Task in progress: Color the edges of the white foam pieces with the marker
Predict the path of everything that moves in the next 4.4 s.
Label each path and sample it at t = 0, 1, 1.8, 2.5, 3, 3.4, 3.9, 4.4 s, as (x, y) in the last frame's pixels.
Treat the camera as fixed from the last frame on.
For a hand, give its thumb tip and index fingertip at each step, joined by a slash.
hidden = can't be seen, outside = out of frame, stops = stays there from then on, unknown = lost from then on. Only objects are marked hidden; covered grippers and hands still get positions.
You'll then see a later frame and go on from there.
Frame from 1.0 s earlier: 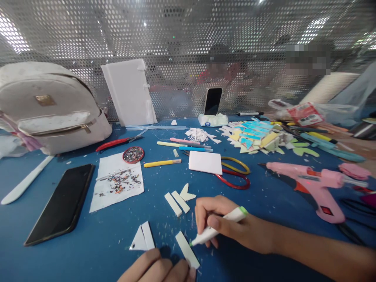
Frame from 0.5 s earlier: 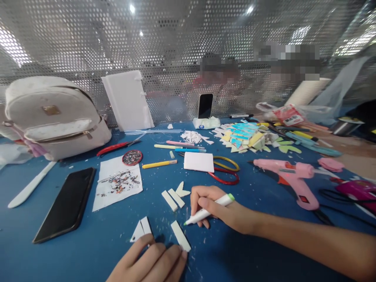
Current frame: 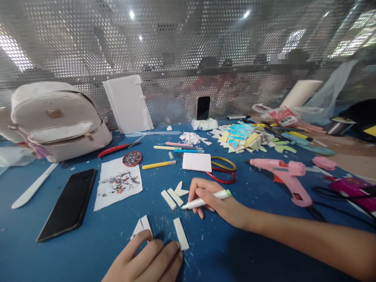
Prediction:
white marker with green tip and end: (206, 201) (215, 213) (210, 211) (208, 215) (209, 217) (209, 227) (208, 221) (211, 230)
pale green-tinted foam strip: (181, 233) (179, 224) (179, 234) (179, 237) stops
left hand: (172, 265)/(180, 253) (164, 234)/(168, 239) unknown
right hand: (193, 189)/(194, 204) (202, 212)/(198, 229) (195, 207)/(198, 226) (190, 207)/(198, 220) (191, 211)/(202, 226) (191, 210)/(202, 227) (189, 207)/(199, 223) (194, 216)/(202, 232)

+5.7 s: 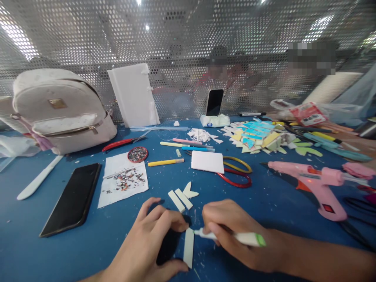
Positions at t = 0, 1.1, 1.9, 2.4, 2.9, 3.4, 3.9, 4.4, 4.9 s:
white marker with green tip and end: (229, 237) (231, 245) (229, 254) (236, 238) (234, 222) (234, 221) (234, 213) stops
pale green-tinted foam strip: (189, 248) (189, 249) (189, 248) (187, 242) (169, 206) stops
white foam strip: (156, 237) (156, 237) (156, 237) (156, 237) (156, 237) (156, 237) (183, 246) (187, 246) (187, 246)
left hand: (184, 263)/(183, 230) (185, 261)/(183, 231) (186, 262)/(183, 229) (183, 254)/(183, 224) (166, 211)/(165, 184) (160, 242)/(166, 190) (181, 259)/(188, 220) (180, 262)/(186, 217) (176, 257)/(189, 219)
right hand: (210, 230)/(219, 246) (214, 229)/(218, 245) (207, 244)/(215, 253) (222, 235)/(219, 248) (216, 208)/(217, 227) (215, 207)/(216, 225) (218, 197)/(210, 209) (218, 198)/(209, 212) (218, 198)/(210, 213)

